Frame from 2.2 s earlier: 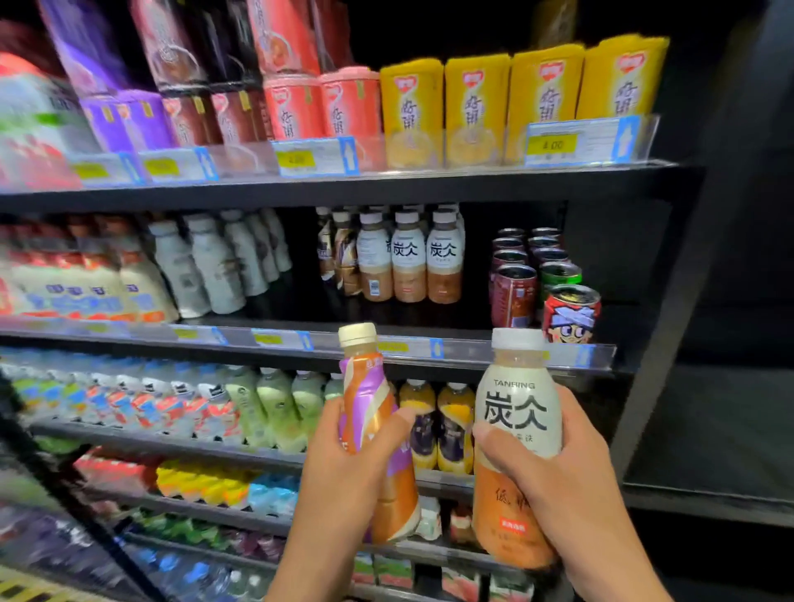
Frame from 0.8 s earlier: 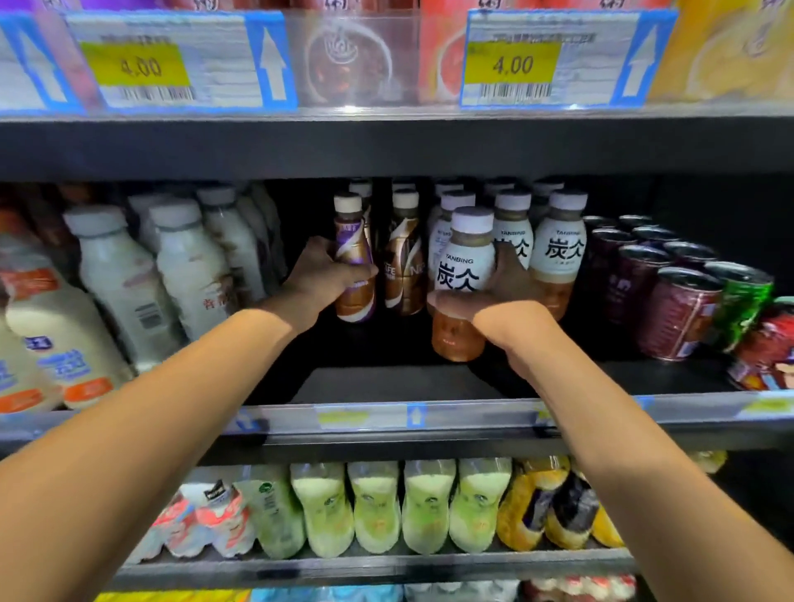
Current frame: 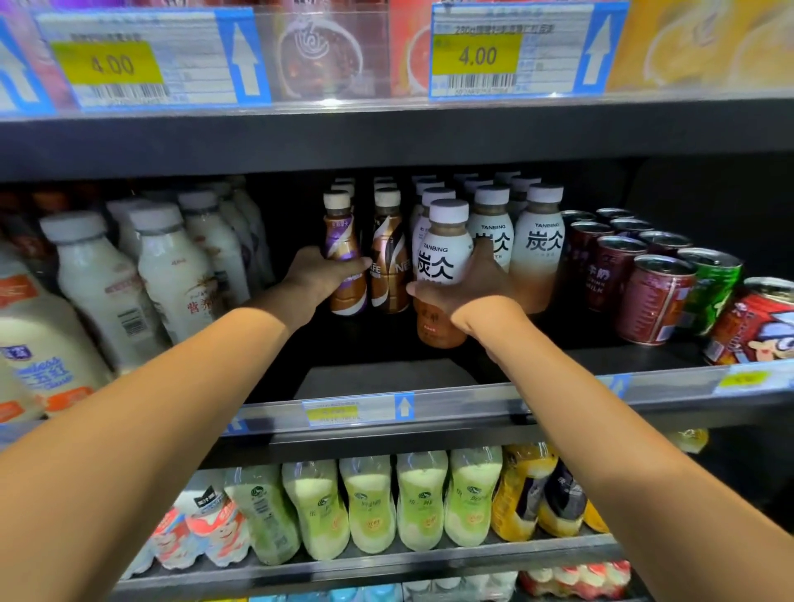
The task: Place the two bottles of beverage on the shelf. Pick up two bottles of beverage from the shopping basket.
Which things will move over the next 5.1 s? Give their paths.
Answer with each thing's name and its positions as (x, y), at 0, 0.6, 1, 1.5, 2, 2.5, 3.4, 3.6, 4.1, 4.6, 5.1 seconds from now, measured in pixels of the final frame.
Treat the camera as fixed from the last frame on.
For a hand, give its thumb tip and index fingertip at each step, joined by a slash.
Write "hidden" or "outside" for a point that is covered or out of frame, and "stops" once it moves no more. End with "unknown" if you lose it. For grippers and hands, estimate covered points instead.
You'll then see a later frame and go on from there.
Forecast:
left hand: (372, 262)/(350, 254) (382, 269)/(379, 277) (780, 487)/(690, 459) outside outside outside outside outside outside outside outside
right hand: (409, 283)/(460, 256) (492, 297)/(515, 328) (756, 452)/(762, 447) outside outside outside outside outside outside outside outside

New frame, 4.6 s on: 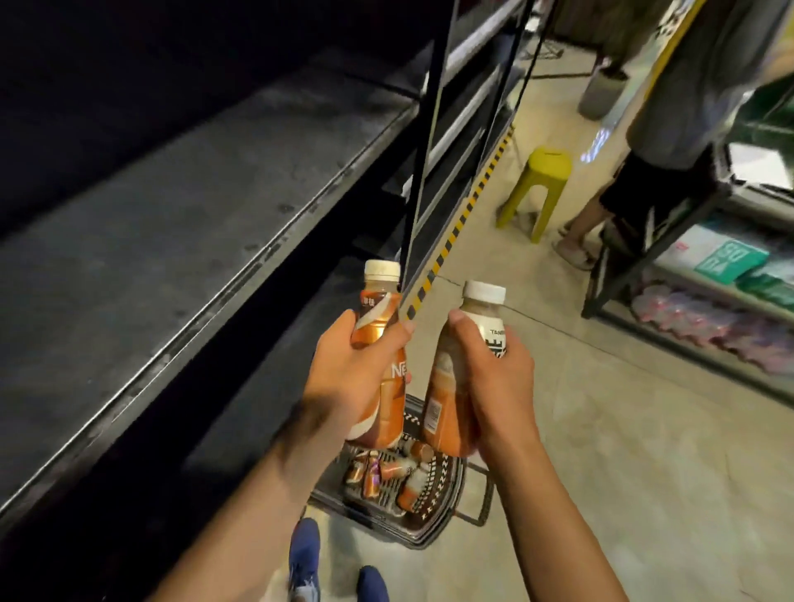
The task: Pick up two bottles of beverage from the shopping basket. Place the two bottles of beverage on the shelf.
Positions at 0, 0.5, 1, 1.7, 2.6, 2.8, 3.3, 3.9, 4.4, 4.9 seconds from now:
brown Nescafe bottle: (378, 356) outside hidden hidden hidden hidden hidden hidden hidden hidden
white and brown Tanbing coffee bottle: (464, 370) outside hidden hidden hidden hidden hidden hidden hidden hidden

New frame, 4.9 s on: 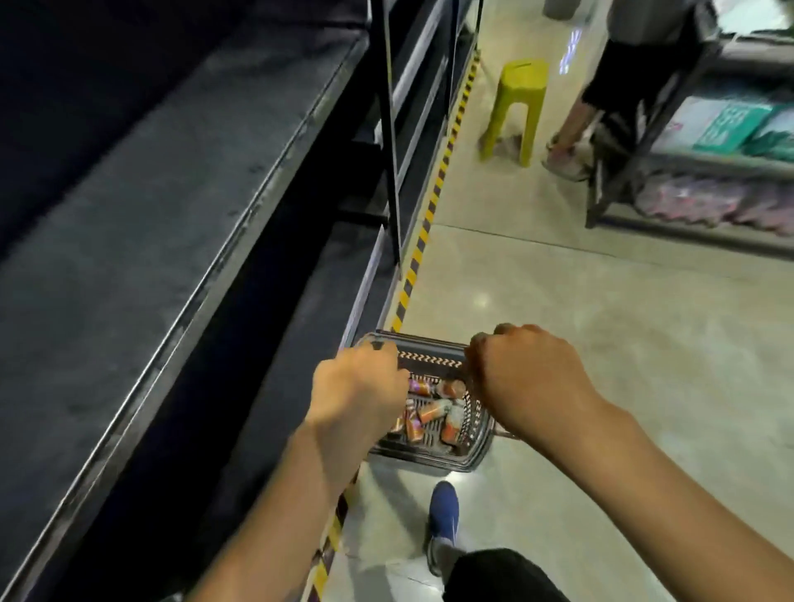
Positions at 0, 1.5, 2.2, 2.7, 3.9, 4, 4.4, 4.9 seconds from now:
brown Nescafe bottle: (397, 423) (391, 403) (415, 291) (302, 250) hidden hidden hidden hidden
white and brown Tanbing coffee bottle: (453, 423) (451, 421) (465, 291) (406, 240) hidden hidden hidden hidden
left hand: (405, 363)/(390, 358) (407, 403)/(387, 403) (432, 292)/(421, 289) (341, 230)/(310, 229) unknown
right hand: (467, 355)/(474, 346) (434, 412)/(458, 418) (447, 279)/(470, 273) (363, 238)/(387, 188) unknown

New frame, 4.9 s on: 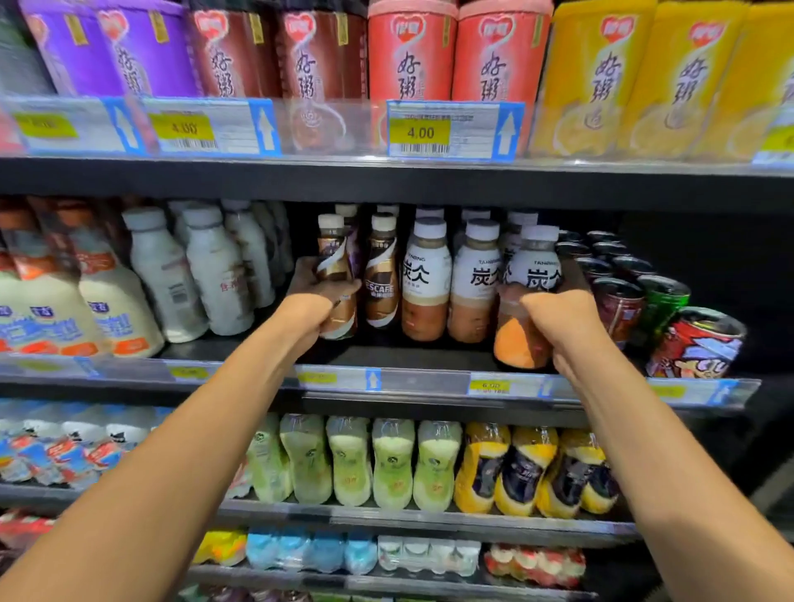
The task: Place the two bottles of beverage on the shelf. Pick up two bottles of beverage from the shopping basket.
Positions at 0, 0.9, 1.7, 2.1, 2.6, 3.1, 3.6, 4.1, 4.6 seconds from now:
left hand: (366, 289)/(335, 278) (367, 288)/(344, 272) (397, 292)/(394, 304) (723, 461)/(692, 445) outside outside outside outside outside
right hand: (504, 294)/(520, 283) (511, 308)/(531, 295) (536, 299)/(546, 311) (734, 493)/(758, 492) outside outside outside outside outside

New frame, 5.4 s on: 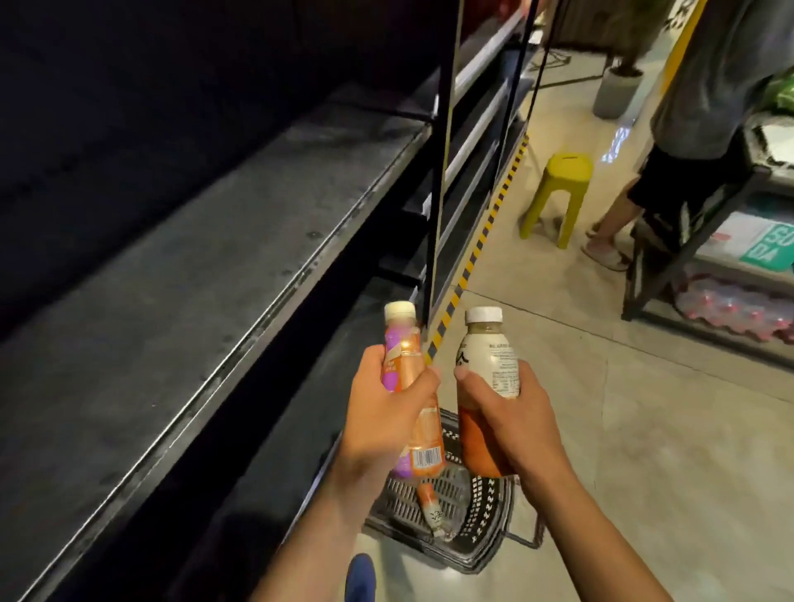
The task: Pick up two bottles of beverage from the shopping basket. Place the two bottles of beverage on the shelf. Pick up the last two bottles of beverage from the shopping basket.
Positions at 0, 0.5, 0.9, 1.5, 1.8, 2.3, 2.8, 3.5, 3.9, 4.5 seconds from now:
white and brown Tanbing coffee bottle: (488, 392) outside hidden hidden hidden hidden hidden hidden hidden hidden

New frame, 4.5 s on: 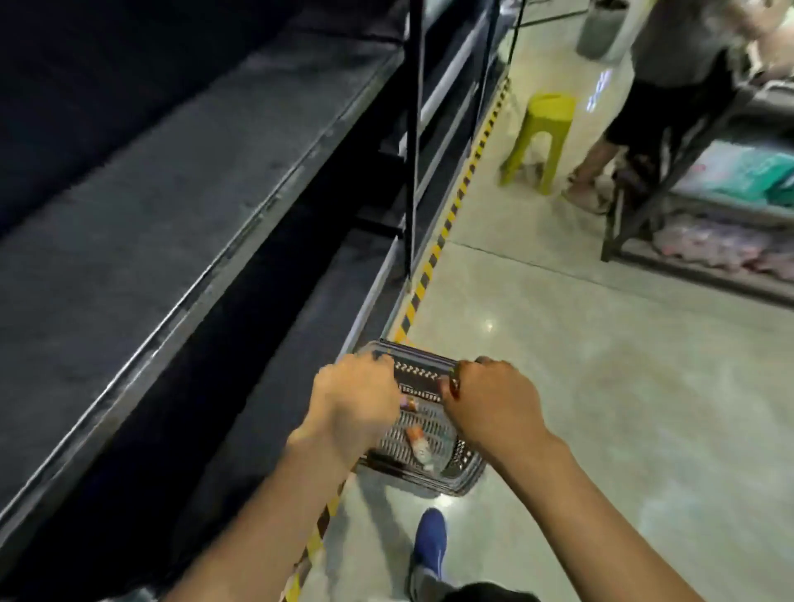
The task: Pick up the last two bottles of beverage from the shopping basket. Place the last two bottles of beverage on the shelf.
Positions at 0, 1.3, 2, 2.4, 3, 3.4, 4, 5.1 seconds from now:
purple and orange Nescafe bottle: (408, 402) (404, 408) (397, 393) (405, 394) (402, 339) (343, 357) hidden hidden
white and brown Tanbing coffee bottle: (419, 446) (419, 443) (446, 411) (445, 414) (450, 357) (423, 355) outside hidden
left hand: (388, 379)/(382, 375) (415, 417)/(413, 403) (411, 399)/(406, 373) (418, 383)/(408, 393) (424, 368)/(400, 342) (379, 378)/(345, 366) unknown
right hand: (444, 373)/(457, 383) (404, 433)/(420, 426) (433, 410)/(450, 393) (439, 386)/(442, 415) (424, 358)/(451, 361) (398, 375)/(427, 347) outside unknown

